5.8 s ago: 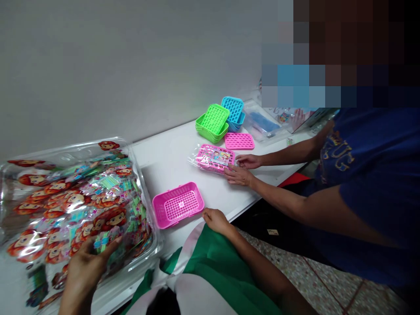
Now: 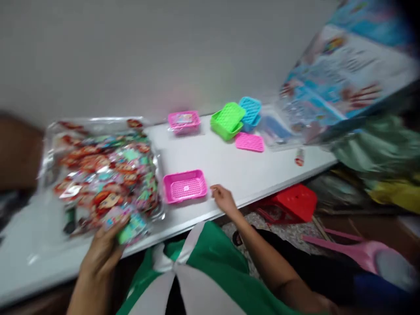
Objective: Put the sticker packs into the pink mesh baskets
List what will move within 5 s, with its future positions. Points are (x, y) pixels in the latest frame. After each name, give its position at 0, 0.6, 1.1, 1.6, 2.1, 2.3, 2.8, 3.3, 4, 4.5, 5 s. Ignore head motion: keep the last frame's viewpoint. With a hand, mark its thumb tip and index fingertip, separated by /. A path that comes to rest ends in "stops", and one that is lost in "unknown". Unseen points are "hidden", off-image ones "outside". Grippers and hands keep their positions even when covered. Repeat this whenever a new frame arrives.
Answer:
small stack of red-haired girl sticker packs: (119, 217) (103, 229) (109, 210) (117, 199) (113, 203) (107, 203) (109, 203) (83, 215) (63, 227) (66, 238) (50, 224)
left hand: (131, 220)/(128, 214) (112, 226)/(115, 222) (113, 205)/(117, 202) (116, 193)/(121, 191) (112, 204)/(105, 199) (101, 204)/(100, 201) (105, 200)/(110, 197) (90, 214)/(95, 206) (69, 224)/(80, 211) (69, 239)/(78, 226) (56, 223)/(68, 216)
right hand: (214, 192)/(209, 191) (199, 185)/(203, 184) (122, 204)/(130, 200) (122, 202)/(133, 194) (134, 189)/(138, 186) (135, 184)/(138, 186) (117, 193)/(118, 196) (112, 185)/(119, 184) (102, 179)/(111, 178) (109, 187)/(110, 184) (44, 190)/(65, 192)

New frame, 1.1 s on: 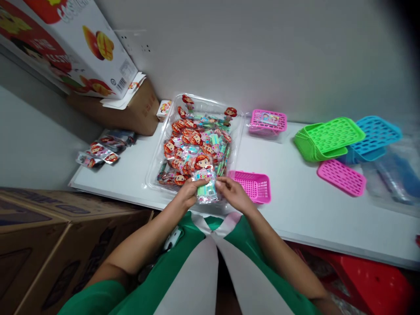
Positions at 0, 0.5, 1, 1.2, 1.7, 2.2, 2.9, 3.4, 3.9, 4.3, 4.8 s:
small stack of red-haired girl sticker packs: (205, 180) (207, 173) (202, 173) (202, 173) (205, 175) (191, 176) (179, 177) (179, 186) (176, 172) (176, 168) (180, 171)
left hand: (212, 179)/(210, 177) (214, 170)/(212, 168) (202, 175)/(196, 167) (200, 172)/(196, 168) (205, 171)/(204, 169) (198, 178)/(198, 172) (186, 178)/(188, 170) (183, 188)/(184, 180) (181, 174)/(184, 171) (182, 168)/(184, 165) (183, 170)/(188, 164)
right hand: (220, 183)/(219, 180) (210, 178)/(215, 174) (221, 171)/(221, 168) (225, 168)/(223, 169) (217, 171)/(212, 172) (211, 161)/(214, 162) (209, 153)/(213, 155) (202, 159)/(202, 156) (189, 149)/(191, 154) (202, 155)/(204, 160) (194, 165)/(197, 169)

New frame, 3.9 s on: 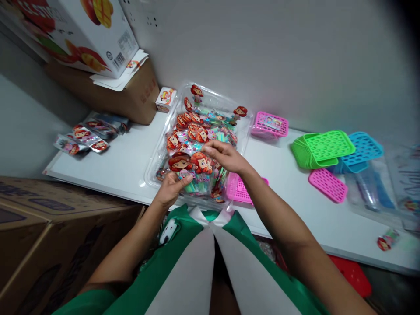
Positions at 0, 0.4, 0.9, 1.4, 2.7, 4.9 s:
small stack of red-haired girl sticker packs: (186, 172) (184, 168) (189, 171) (188, 178) (201, 180) (204, 166)
left hand: (193, 176)/(194, 172) (192, 169)/(193, 165) (193, 170)/(196, 164) (193, 176)/(195, 170) (207, 186)/(205, 182) (209, 174)/(204, 159)
right hand: (206, 150)/(205, 154) (213, 155)/(213, 160) (206, 166)/(206, 169) (222, 162)/(221, 162) (228, 180)/(226, 180) (229, 181)/(226, 180)

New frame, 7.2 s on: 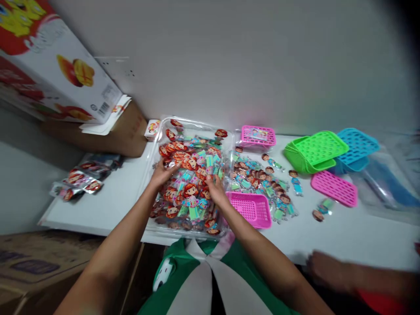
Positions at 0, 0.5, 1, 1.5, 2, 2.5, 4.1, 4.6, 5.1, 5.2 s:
large bunch of sticker packs: (192, 171) (194, 181) (211, 167) (305, 126) (271, 167) (269, 163) (264, 159) (264, 158) (267, 160) (267, 160)
brown-haired character sticker pack: (323, 210) (323, 210) (323, 210) (323, 210) (323, 210) (323, 210) (323, 210) (323, 210) (303, 191) (300, 188)

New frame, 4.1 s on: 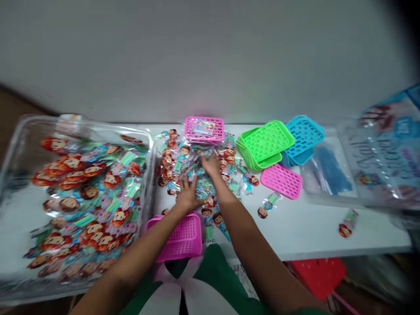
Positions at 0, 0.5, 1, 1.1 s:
brown-haired character sticker pack: (268, 206) (268, 206) (255, 188) (252, 185)
left hand: (205, 200)/(195, 175) (191, 185)/(187, 170) (201, 221)/(197, 204) (198, 227)/(196, 210)
right hand: (204, 156)/(215, 154) (221, 173)/(221, 170) unknown

